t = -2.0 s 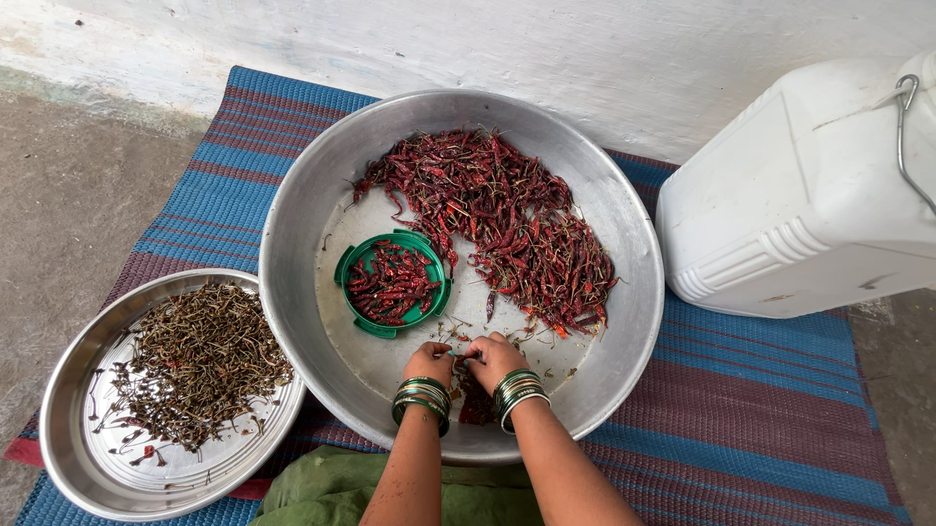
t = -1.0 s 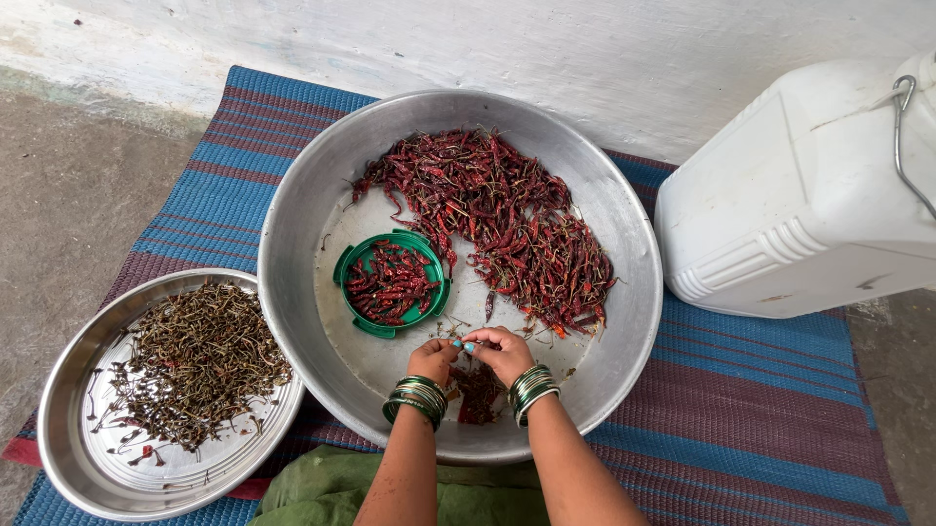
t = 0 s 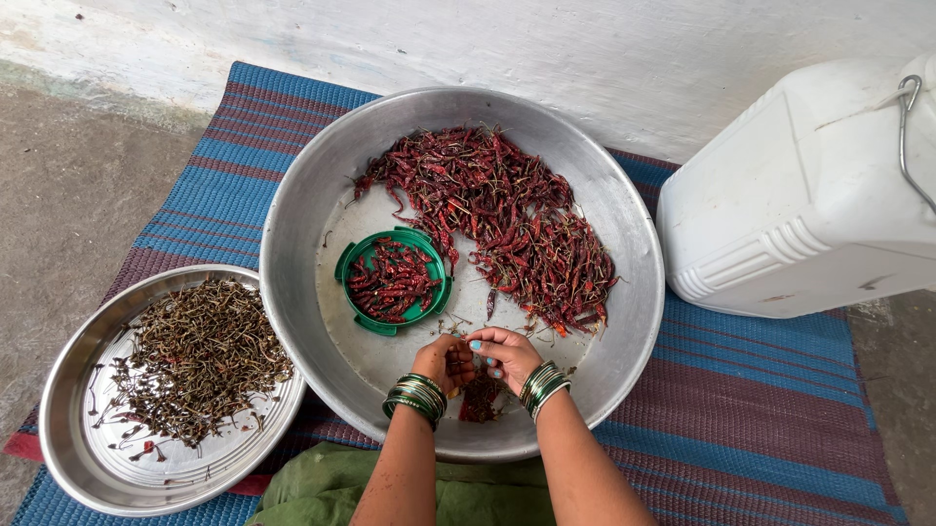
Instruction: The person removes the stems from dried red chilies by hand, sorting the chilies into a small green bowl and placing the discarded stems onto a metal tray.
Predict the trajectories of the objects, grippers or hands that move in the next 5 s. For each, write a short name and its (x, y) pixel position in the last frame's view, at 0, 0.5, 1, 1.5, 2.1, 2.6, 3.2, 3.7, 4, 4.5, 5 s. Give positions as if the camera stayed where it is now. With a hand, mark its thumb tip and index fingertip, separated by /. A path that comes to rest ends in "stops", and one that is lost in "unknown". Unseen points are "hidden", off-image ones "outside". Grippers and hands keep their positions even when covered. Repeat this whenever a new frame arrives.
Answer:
left hand: (453, 338)/(463, 348) (465, 339)/(467, 341) (464, 338)/(467, 345) (460, 341)/(464, 353) (464, 335)/(463, 348) (419, 325)/(422, 336) (455, 339)/(455, 336) (455, 336)/(456, 341) (457, 335)/(461, 339) (410, 333)/(416, 333) (450, 335)/(452, 334)
right hand: (475, 347)/(469, 342) (481, 340)/(477, 335) (474, 345)/(466, 338) (476, 347)/(469, 340) (476, 342)/(472, 338) (495, 328)/(491, 324) (471, 340)/(467, 339) (469, 342)/(461, 335) (476, 340)/(472, 336) (479, 340)/(477, 334) (475, 332)/(473, 330)

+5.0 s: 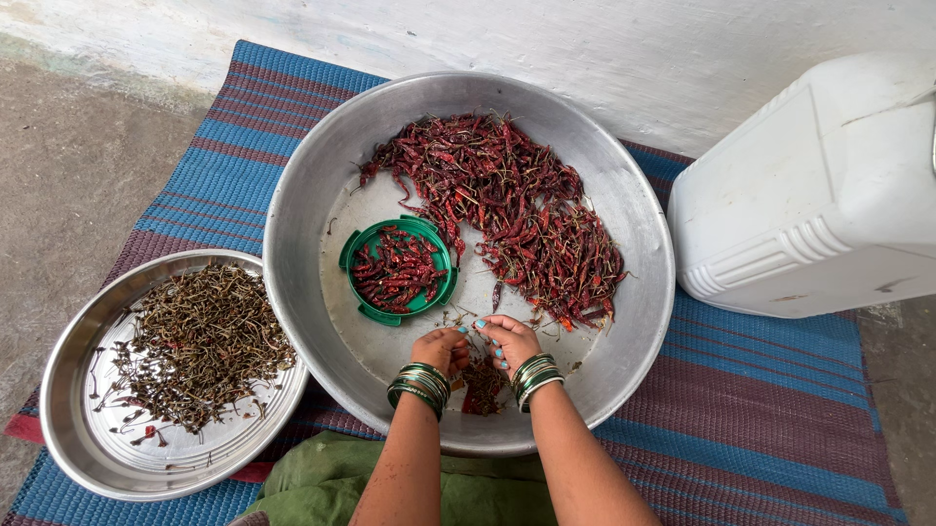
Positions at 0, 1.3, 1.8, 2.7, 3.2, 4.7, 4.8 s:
left hand: (456, 329)/(458, 328) (483, 334)/(488, 335) (248, 268)/(243, 257) (469, 389)/(464, 352) (444, 343)/(448, 334) (472, 344)/(475, 347) (479, 342)/(476, 346)
right hand: (482, 327)/(480, 325) (506, 300)/(504, 305) (472, 244)/(461, 237) (494, 384)/(483, 355) (534, 337)/(525, 318) (502, 341)/(496, 335) (501, 343)/(492, 335)

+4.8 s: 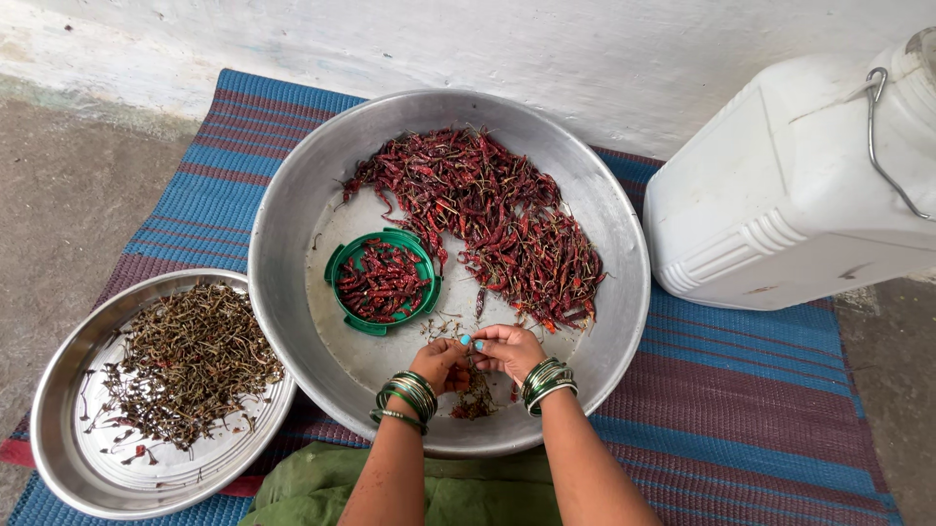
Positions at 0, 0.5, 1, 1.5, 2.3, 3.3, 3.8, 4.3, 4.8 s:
left hand: (463, 345)/(461, 350) (469, 334)/(474, 337) (439, 349)/(425, 346) (469, 341)/(471, 346) (464, 338)/(467, 339) (450, 346)/(447, 344) (480, 365)/(478, 353) (478, 351)/(474, 352) (479, 348)/(480, 350)
right hand: (485, 345)/(475, 338) (490, 332)/(484, 328) (527, 335)/(529, 329) (499, 335)/(498, 331) (477, 327)/(473, 324) (497, 361)/(499, 359) (491, 346)/(487, 342) (491, 349)/(482, 346) (503, 341)/(495, 341)

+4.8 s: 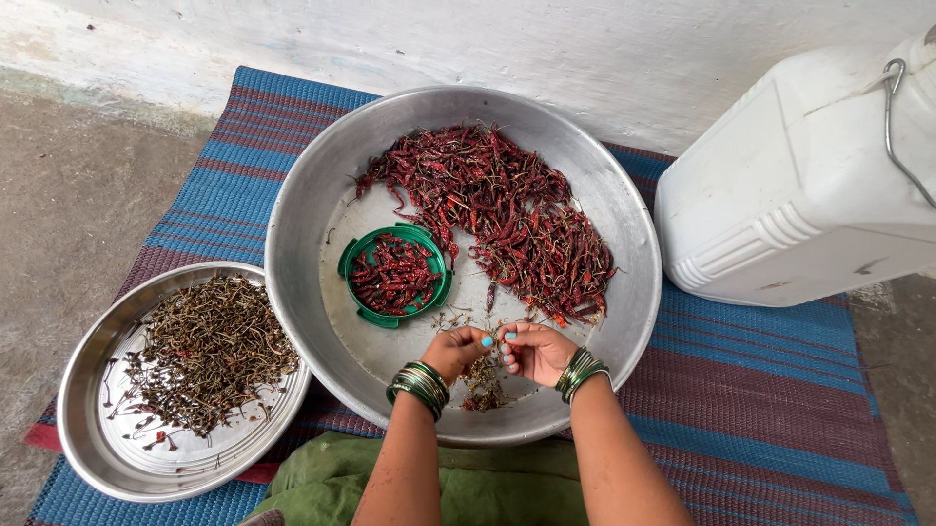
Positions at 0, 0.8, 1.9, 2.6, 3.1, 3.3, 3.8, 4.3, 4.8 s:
small handful of dried red chilies: hidden hidden hidden (508, 334) (509, 328) (523, 321) (520, 310) (461, 323) (407, 278)
left hand: (489, 344)/(489, 346) (470, 405)/(480, 398) (469, 341)/(478, 342) (482, 322)/(484, 327) (480, 312)/(483, 317) (485, 319)/(483, 327) (466, 331)/(475, 318) (441, 305)/(460, 306) (391, 258)/(398, 261)
right hand: (512, 337)/(504, 337) (492, 390)/(495, 393) (506, 338)/(498, 337) (496, 318)/(490, 317) (502, 306)/(496, 304) (519, 296)/(514, 296) (531, 288)/(511, 297) (487, 274)/(451, 295) (514, 290)/(504, 285)

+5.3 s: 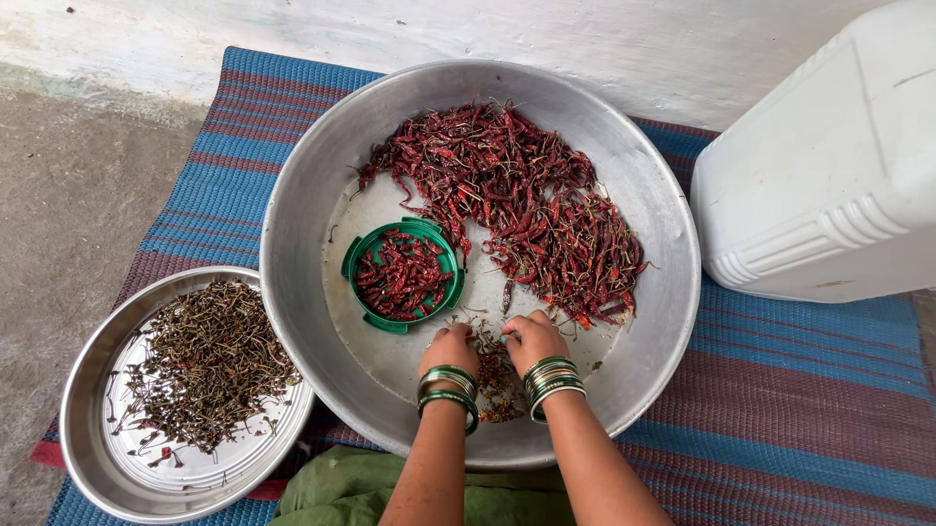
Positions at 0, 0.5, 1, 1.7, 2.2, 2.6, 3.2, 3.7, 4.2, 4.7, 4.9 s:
bunch of chili stems: (493, 362) (493, 362) (493, 362) (493, 362) (493, 362) (493, 362) (489, 358) (496, 397) (498, 395) (486, 387) (472, 380)
left hand: (471, 345)/(469, 331) (470, 348)/(463, 341) (462, 335)/(465, 339) (462, 335)/(470, 328) (454, 327)/(471, 335) (402, 272)/(382, 258) (467, 358)/(477, 337) (462, 380)/(475, 370) (495, 390)/(489, 374) (470, 344)/(484, 356) (460, 342)/(468, 357)
right hand: (509, 342)/(508, 334) (512, 337)/(515, 330) (523, 340)/(517, 331) (522, 334)/(516, 328) (497, 322)/(487, 318) (538, 346)/(520, 335) (511, 346)/(486, 335) (520, 377)/(504, 364) (501, 404)/(499, 375) (490, 383)/(477, 349) (509, 342)/(492, 329)

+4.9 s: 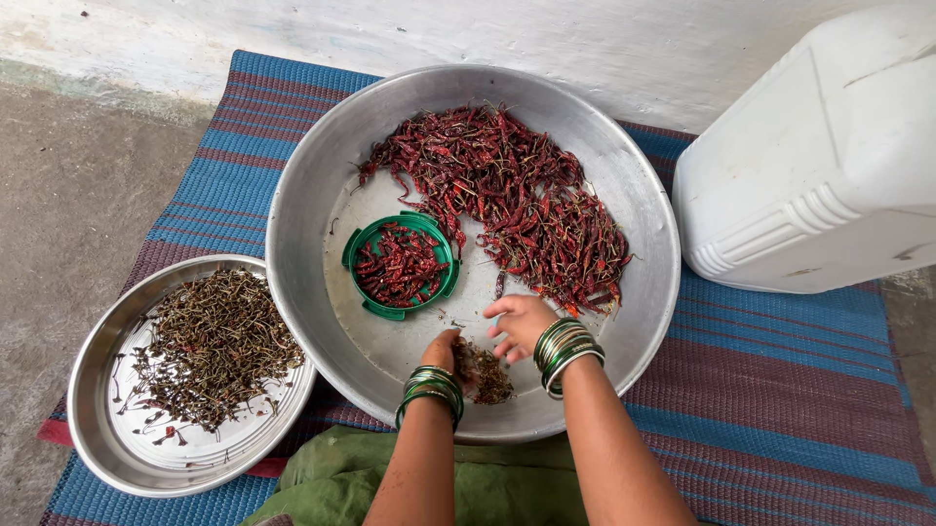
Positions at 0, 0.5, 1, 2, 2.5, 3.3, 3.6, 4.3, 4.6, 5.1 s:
bunch of chili stems: (468, 362) (438, 343) (441, 343) (457, 343) (232, 306) hidden hidden hidden hidden hidden
bunch of dried red chilies with stems: (578, 263) (578, 263) (578, 263) (578, 263) (578, 263) (581, 264) (547, 315) (505, 367) stops
left hand: (456, 330)/(464, 343) (427, 311)/(432, 325) (432, 319)/(446, 312) (449, 317)/(467, 319) (207, 289)/(218, 277) (366, 273)/(365, 263) (489, 336)/(470, 314) (480, 326)/(475, 310) (464, 325)/(463, 315) (467, 339)/(465, 327)
right hand: (502, 327)/(487, 316) (477, 400)/(476, 393) (489, 394)/(486, 368) (529, 320)/(523, 317) (542, 327)/(537, 327) (575, 277)/(583, 252) (567, 295)/(571, 268) (517, 322)/(498, 311) (536, 307)/(524, 293) (542, 301)/(524, 281)

